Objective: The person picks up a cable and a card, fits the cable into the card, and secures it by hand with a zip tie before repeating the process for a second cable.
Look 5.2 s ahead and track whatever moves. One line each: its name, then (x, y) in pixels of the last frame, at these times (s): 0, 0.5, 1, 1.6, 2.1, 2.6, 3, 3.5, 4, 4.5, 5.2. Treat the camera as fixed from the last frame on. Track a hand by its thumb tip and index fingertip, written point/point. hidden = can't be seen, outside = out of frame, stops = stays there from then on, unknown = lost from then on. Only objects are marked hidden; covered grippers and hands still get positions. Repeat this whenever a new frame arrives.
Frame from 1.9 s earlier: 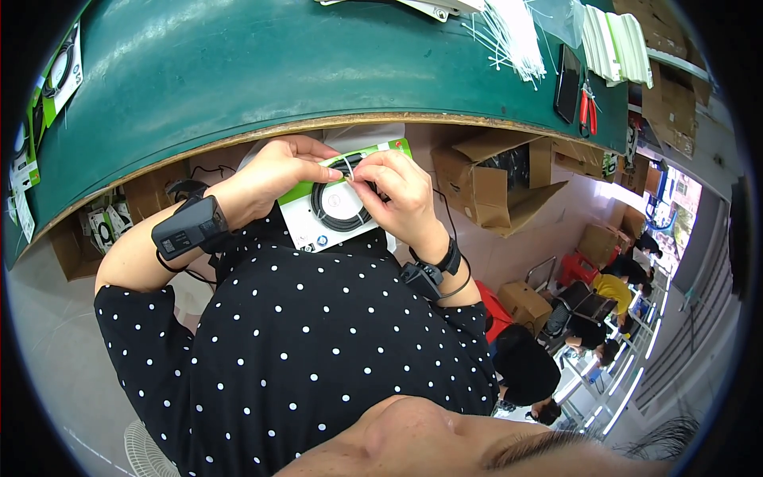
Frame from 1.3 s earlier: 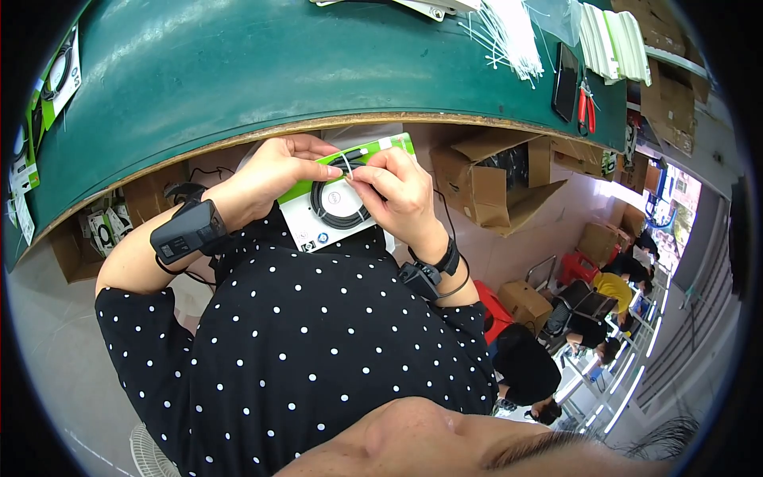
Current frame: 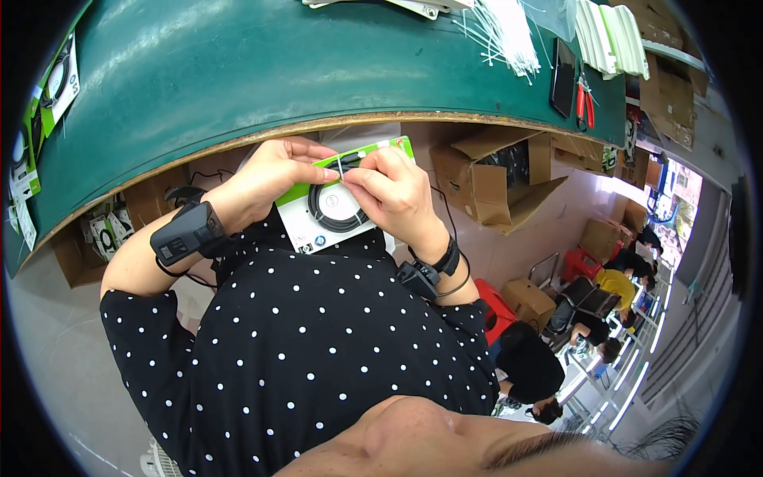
green and white card with coiled black cable: (341, 199) (366, 206) (363, 188) (359, 197) (364, 213) (362, 209) (365, 210) (373, 210) (364, 201) (361, 192) (377, 111)
white zip tie: (341, 168) (349, 180) (341, 162) (341, 175) (347, 181) (344, 179) (345, 179) (353, 180) (339, 177) (334, 167) (334, 89)
left hand: (333, 177)/(337, 161) (343, 193)/(350, 171) (336, 176)/(340, 155) (336, 185)/(337, 162) (341, 194)/(342, 171) (340, 191)/(340, 171) (342, 192)/(342, 171) (344, 193)/(349, 171) (337, 191)/(344, 166) (335, 179)/(341, 154) (331, 100)/(340, 81)
right hand: (355, 181)/(357, 174) (383, 180)/(365, 160) (424, 153)/(429, 140) (368, 189)/(379, 179) (379, 184)/(376, 172) (383, 182)/(377, 170) (392, 180)/(388, 167) (390, 194)/(365, 174) (383, 187)/(374, 164) (359, 199)/(370, 162) (395, 116)/(408, 95)

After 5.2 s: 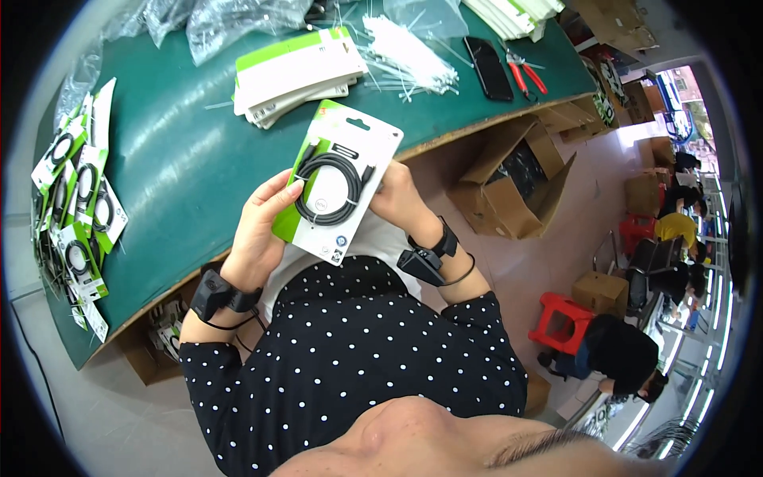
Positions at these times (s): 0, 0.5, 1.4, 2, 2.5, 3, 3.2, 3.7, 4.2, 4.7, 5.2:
green and white card with coiled black cable: (336, 181) (324, 150) (312, 153) (323, 164) (298, 149) (301, 141) (298, 155) (284, 167) (286, 169) (284, 167) (285, 181)
white zip tie: (299, 179) (293, 158) (282, 159) (293, 170) (269, 162) (273, 160) (273, 179) (260, 190) (264, 193) (261, 193) hidden
white zip tie: hidden hidden hidden hidden hidden hidden hidden hidden hidden (365, 81) (355, 142)
left hand: (298, 187)/(303, 171) (293, 170)/(289, 149) (292, 170)/(297, 152) (307, 182)/(303, 158) (288, 171)/(283, 150) (288, 169)/(286, 149) (292, 189)/(295, 177) (279, 198)/(282, 190) (283, 202)/(285, 194) (280, 203)/(282, 192) (286, 214)/(294, 193)
right hand: (353, 179)/(355, 160) (330, 140)/(330, 123) (323, 195)/(314, 180) (319, 157)/(314, 143) (316, 146)/(319, 123) (312, 177)/(315, 159) (315, 187)/(313, 171) (376, 99)/(375, 96) (393, 86)/(392, 87) (372, 95)/(372, 95) (398, 148)/(399, 144)

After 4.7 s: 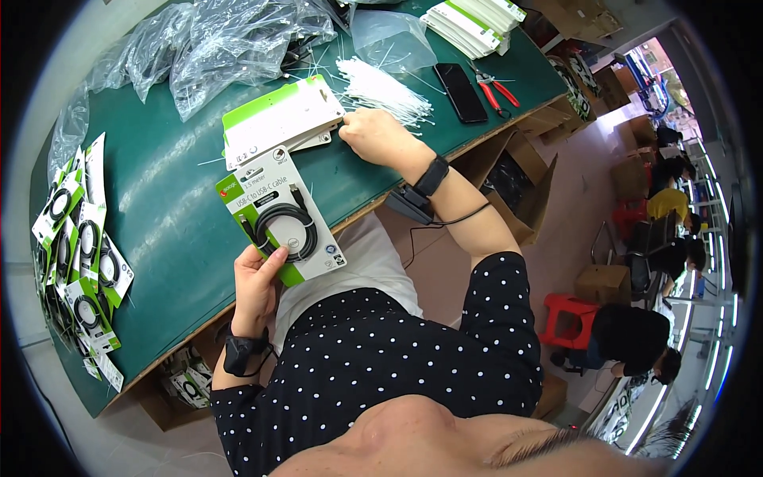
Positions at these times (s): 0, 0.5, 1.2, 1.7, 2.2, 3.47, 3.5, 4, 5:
green and white card with coiled black cable: (281, 217) (284, 230) (307, 228) (317, 237) (336, 327) (290, 213) (290, 212) (292, 213) (300, 205)
white zip tie: (262, 243) hidden hidden hidden (297, 279) (273, 240) (273, 238) (274, 234) (289, 230)
white zip tie: (347, 124) (344, 189) (340, 210) (345, 222) (351, 238) hidden hidden hidden hidden
left hand: (282, 251)/(282, 241) (289, 261)/(294, 240) (302, 255)/(304, 247) (304, 266)/(304, 255) (323, 307)/(320, 291) (287, 254)/(293, 235) (285, 249)/(293, 233) (280, 238)/(294, 230) (303, 235)/(306, 226)
right hand: (354, 137)/(354, 136) (384, 190)/(385, 187) (324, 258)/(318, 248) (318, 265)/(299, 242) (359, 231)/(350, 227) (340, 254)/(329, 247) (339, 254)/(328, 245) (339, 244)/(329, 225) (322, 231)/(320, 224)

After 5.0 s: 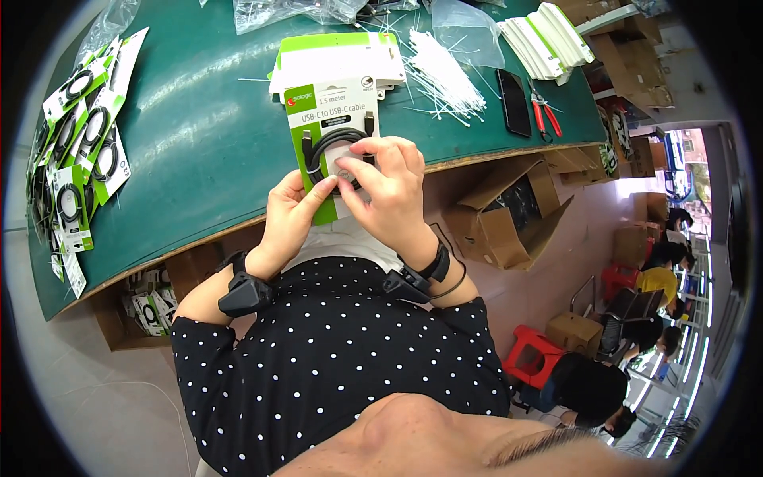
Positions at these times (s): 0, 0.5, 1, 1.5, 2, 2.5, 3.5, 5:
green and white card with coiled black cable: (335, 148) (336, 149) (314, 124) (362, 228) (361, 209) (311, 117) (333, 137) (331, 134)
white zip tie: (314, 171) (314, 172) (290, 156) (304, 205) (289, 174) (286, 148) (307, 142) (298, 144)
white zip tie: hidden hidden (327, 183) (364, 144) (351, 120) (339, 168) (349, 167) (338, 170)
left hand: (327, 180)/(332, 172) (326, 183)/(330, 175) (306, 171)/(306, 159) (320, 210)/(321, 196) (317, 196)/(315, 178) (304, 162)/(303, 152) (320, 151)/(329, 151) (311, 152)/(325, 153)
right hand: (350, 181)/(352, 173) (340, 182)/(340, 173) (341, 213)/(345, 205) (355, 215)/(341, 196) (353, 222)/(351, 188) (355, 197)/(353, 187) (350, 180)/(355, 176) (371, 175)/(382, 155)

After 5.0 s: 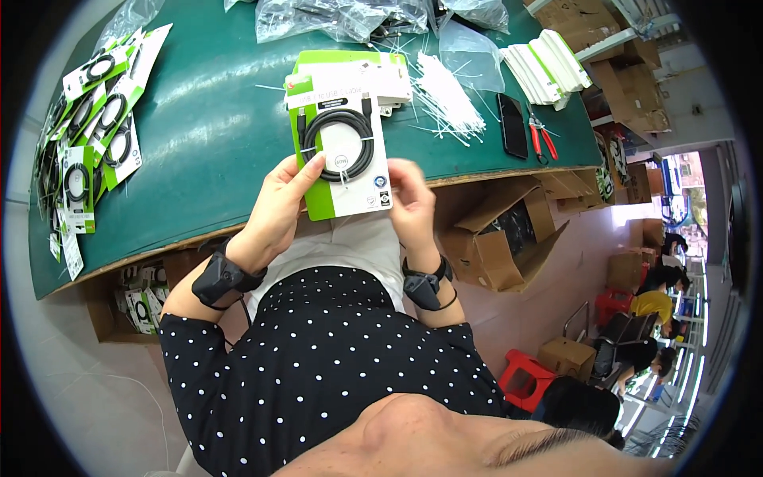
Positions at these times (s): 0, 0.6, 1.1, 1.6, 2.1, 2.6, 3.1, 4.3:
green and white card with coiled black cable: (339, 143) (333, 160) (320, 164) (306, 142) (310, 156) (288, 155) (292, 160) (99, 67)
white zip tie: (308, 150) (306, 162) (293, 167) (280, 155) hidden hidden hidden hidden
white zip tie: (343, 178) (334, 190) (323, 196) (315, 182) (310, 196) (299, 190) (299, 194) hidden
left hand: (319, 158)/(332, 161) (313, 165)/(330, 169) (300, 171)/(314, 173) (297, 164)/(307, 164) (291, 167)/(297, 165) (278, 159)/(282, 153) (276, 160)/(282, 154) (111, 77)/(125, 73)
right hand: (374, 185)/(385, 166) (357, 204)/(357, 181) (355, 208)/(352, 188) (358, 194)/(356, 188) (324, 174)/(326, 171) (314, 163)/(323, 140) (306, 154)/(307, 122) (324, 156)/(325, 138)

